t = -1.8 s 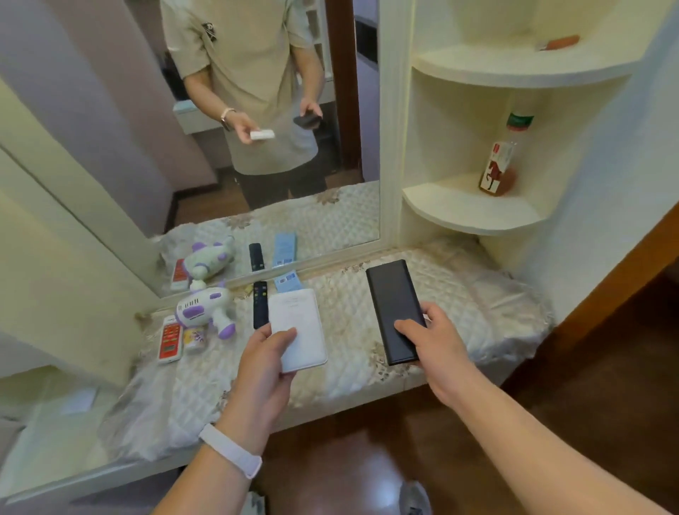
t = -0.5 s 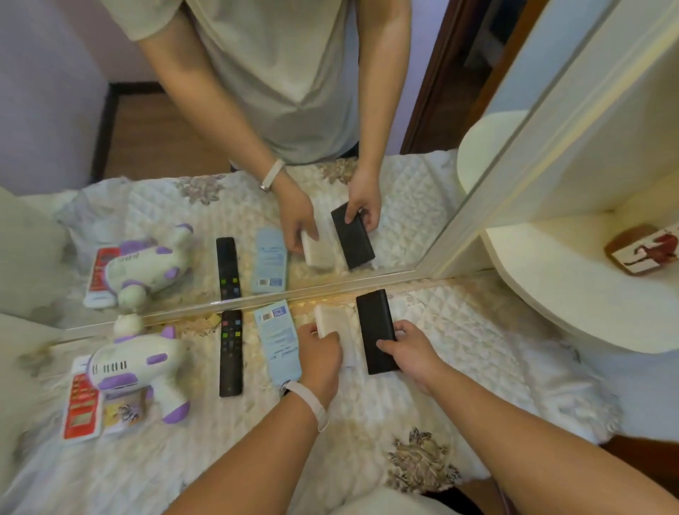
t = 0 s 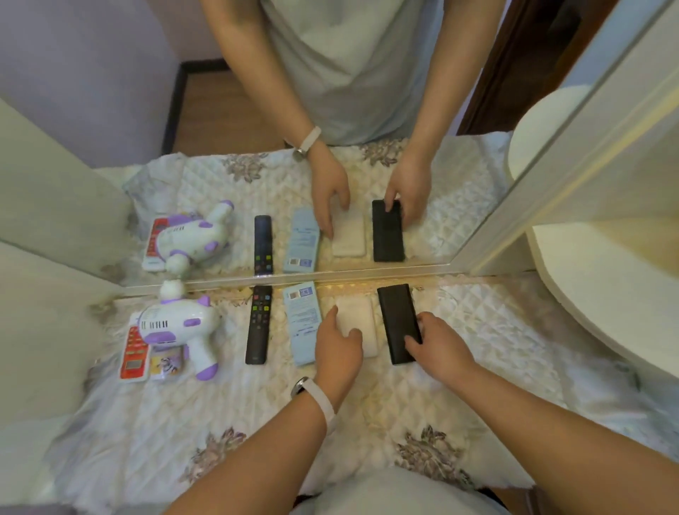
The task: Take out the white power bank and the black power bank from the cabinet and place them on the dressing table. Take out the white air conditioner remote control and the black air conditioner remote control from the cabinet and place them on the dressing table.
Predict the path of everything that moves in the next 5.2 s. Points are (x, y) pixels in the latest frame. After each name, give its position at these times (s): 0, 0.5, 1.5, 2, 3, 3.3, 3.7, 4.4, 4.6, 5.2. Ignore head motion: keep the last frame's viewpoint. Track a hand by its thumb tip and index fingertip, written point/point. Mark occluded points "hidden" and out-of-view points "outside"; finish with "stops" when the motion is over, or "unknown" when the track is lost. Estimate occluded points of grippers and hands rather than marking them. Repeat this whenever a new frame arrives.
black power bank: (399, 322) (406, 359) stops
left hand: (354, 331)/(333, 305) (329, 373)/(304, 343) unknown
right hand: (405, 335)/(413, 327) (380, 338)/(372, 309) unknown

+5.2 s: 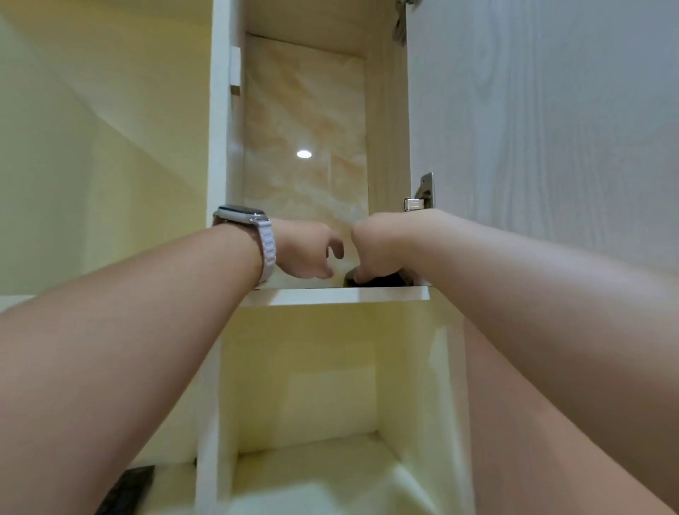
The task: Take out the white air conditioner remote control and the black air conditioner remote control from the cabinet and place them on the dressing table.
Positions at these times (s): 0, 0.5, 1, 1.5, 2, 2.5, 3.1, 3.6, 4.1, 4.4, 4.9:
white air conditioner remote: hidden hidden (358, 250) (345, 272) (370, 442) outside hidden hidden hidden hidden hidden
black air conditioner remote: (377, 280) (360, 276) (365, 220) (376, 257) (449, 478) hidden hidden hidden hidden hidden hidden
left hand: (332, 271)/(341, 254) (342, 265)/(339, 259) (357, 236)/(343, 250) (345, 261)/(352, 264) (362, 428)/(378, 421) outside unknown
right hand: (357, 274)/(375, 265) (354, 264)/(373, 263) (383, 228)/(372, 237) (395, 281)/(376, 280) (471, 507)/(455, 491) unknown

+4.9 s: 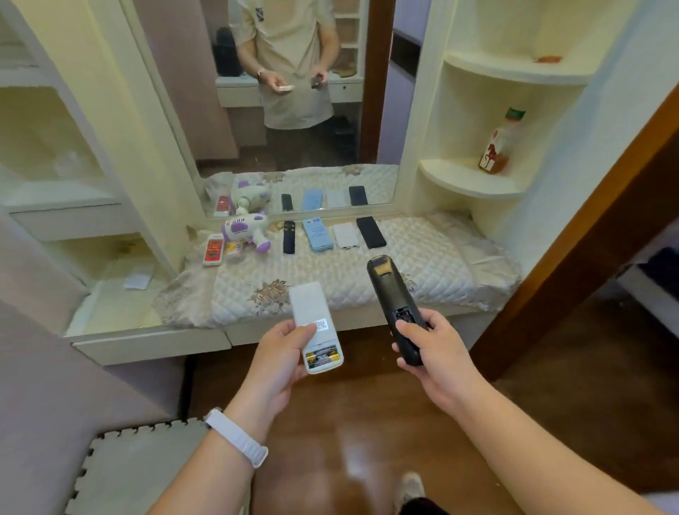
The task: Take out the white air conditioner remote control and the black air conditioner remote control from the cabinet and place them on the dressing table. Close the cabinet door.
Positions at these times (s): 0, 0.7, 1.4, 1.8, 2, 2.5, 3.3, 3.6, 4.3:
white air conditioner remote: (316, 326) (387, 235) (386, 240) (391, 238) (391, 234) (388, 236) (388, 236) (388, 236) hidden
black air conditioner remote: (398, 309) (460, 207) (426, 207) (411, 206) (408, 212) (419, 197) (436, 187) hidden hidden
left hand: (313, 328)/(317, 324) (401, 220)/(402, 222) (389, 222)/(388, 225) (392, 224)/(393, 222) (393, 225)/(396, 222) (392, 216)/(388, 214) (347, 253)/(325, 248) (328, 350)/(294, 347) unknown
right hand: (398, 324)/(402, 313) (450, 227)/(452, 225) (425, 221)/(429, 221) (415, 221)/(416, 219) (413, 229)/(411, 230) (413, 212)/(414, 214) (362, 235)/(345, 233) (340, 308)/(315, 302) outside

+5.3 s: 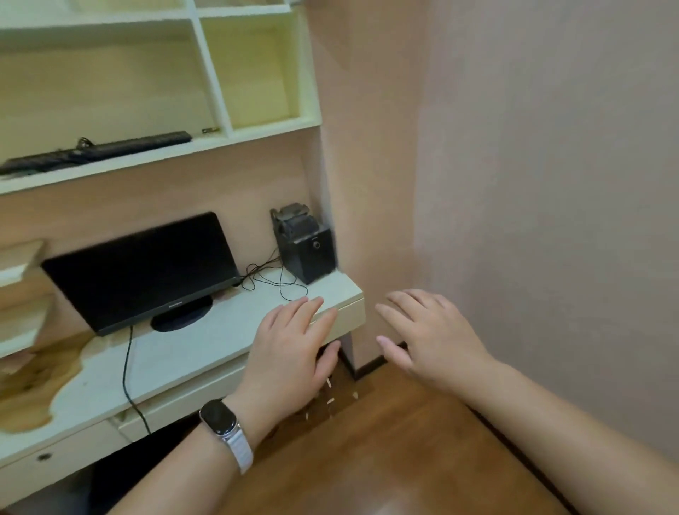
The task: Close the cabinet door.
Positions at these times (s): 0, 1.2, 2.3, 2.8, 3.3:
left hand: (335, 345)/(329, 313) (263, 146)/(260, 131) (234, 53)/(238, 32) stops
right hand: (383, 338)/(388, 313) (292, 134)/(296, 124) (311, 7)/outside (269, 14)/outside (242, 29)/outside

